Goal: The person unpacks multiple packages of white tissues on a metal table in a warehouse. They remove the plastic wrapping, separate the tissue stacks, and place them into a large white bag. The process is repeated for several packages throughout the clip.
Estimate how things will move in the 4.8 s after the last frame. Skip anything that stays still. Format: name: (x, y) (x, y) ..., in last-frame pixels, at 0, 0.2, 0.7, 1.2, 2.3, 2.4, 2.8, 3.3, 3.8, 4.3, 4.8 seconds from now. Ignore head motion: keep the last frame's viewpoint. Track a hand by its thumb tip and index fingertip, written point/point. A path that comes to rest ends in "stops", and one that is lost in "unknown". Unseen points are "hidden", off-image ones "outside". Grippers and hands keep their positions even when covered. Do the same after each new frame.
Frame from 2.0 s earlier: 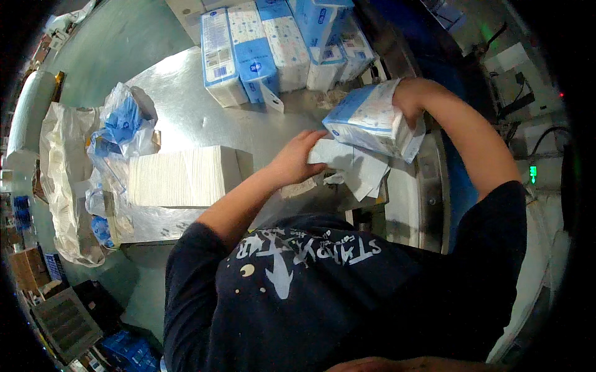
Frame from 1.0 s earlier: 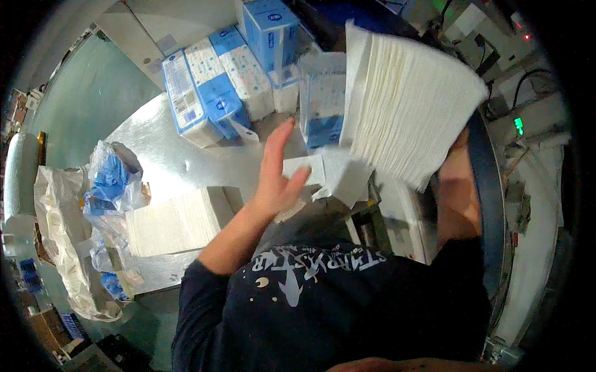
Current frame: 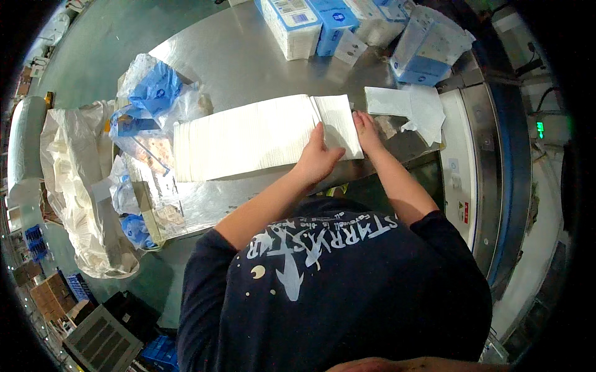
short stack of white tissues: (337, 126) (341, 129) (338, 128) (340, 126) (333, 124) (330, 123) (323, 130) (328, 130) (321, 133) (356, 111) (505, 112)
long stack of white tissues: (244, 138) (244, 138) (249, 136) (253, 136) (236, 139) (236, 138) (234, 140) (239, 143) (251, 143) (270, 140) (455, 106)
left hand: (340, 148)/(320, 123) (277, 145)/(268, 126) (197, 155)/(175, 147) (204, 152)/(187, 142) (303, 123)/(302, 96) (305, 122)/(302, 99) (310, 116)/(302, 99) (174, 147)/(166, 152) (225, 150)/(216, 139) (249, 173)/(229, 159) (390, 126)/(371, 106)
right hand: (351, 116)/(355, 109) (345, 118)/(354, 109) (325, 124)/(345, 87) (336, 122)/(344, 86) (332, 134)/(329, 96) (327, 136)/(323, 99) (313, 142)/(313, 101) (323, 122)/(340, 112) (308, 133)/(325, 112) (344, 149)/(355, 118) (474, 137)/(500, 113)

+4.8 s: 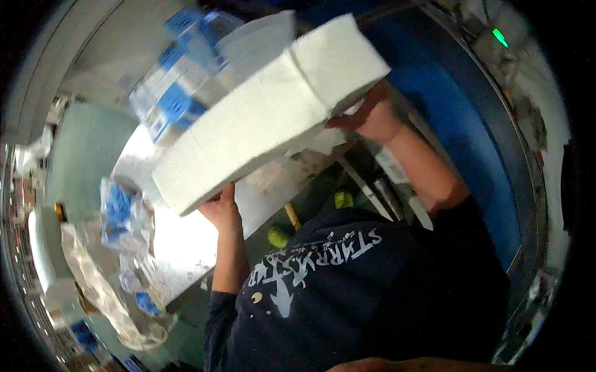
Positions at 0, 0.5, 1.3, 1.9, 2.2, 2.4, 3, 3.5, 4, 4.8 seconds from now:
short stack of white tissues: (340, 60) (487, 102) (456, 74) (460, 76) (460, 76) (460, 76) hidden hidden hidden hidden
long stack of white tissues: (237, 132) (443, 87) (449, 101) (435, 93) stops
blue and white tissue package wrapper: (152, 112) (152, 112) (152, 112) (152, 112) (152, 112) (152, 112) (175, 171) (194, 234) (195, 216) (198, 205)
left hand: (230, 179)/(209, 173) (419, 104)/(391, 70) (421, 142)/(410, 133) (322, 162)/(315, 141) (226, 217)/(218, 201) (202, 237)/(197, 225) (184, 210)/(175, 205) (179, 240)/(163, 214) (178, 235)/(161, 212) (212, 247)/(210, 241)
right hand: (327, 125)/(342, 67) (474, 89)/(473, 85) (451, 91)/(456, 76) (425, 106)/(428, 84) (305, 70)/(300, 50) (162, 124)/(157, 103) (206, 178)/(183, 157) (178, 224)/(173, 213) (245, 198)/(232, 177) (217, 164)/(217, 163)

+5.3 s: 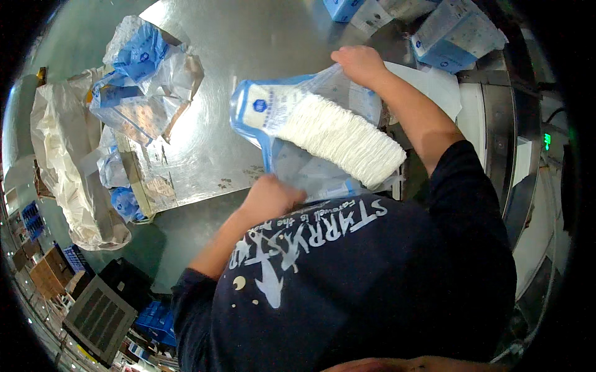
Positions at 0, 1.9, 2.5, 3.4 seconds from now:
blue and white tissue package wrapper: (293, 116) (297, 89) (300, 85) (279, 31)
long stack of white folded tissues: (333, 136) (312, 133) (320, 138) (296, 92)
left hand: (298, 208)/(297, 201) (261, 101)/(241, 75) (266, 113)/(244, 95) (248, 136)/(197, 110)
right hand: (345, 62)/(342, 58) (352, 85)/(356, 78) (377, 125)/(386, 107) (380, 90)/(386, 42)

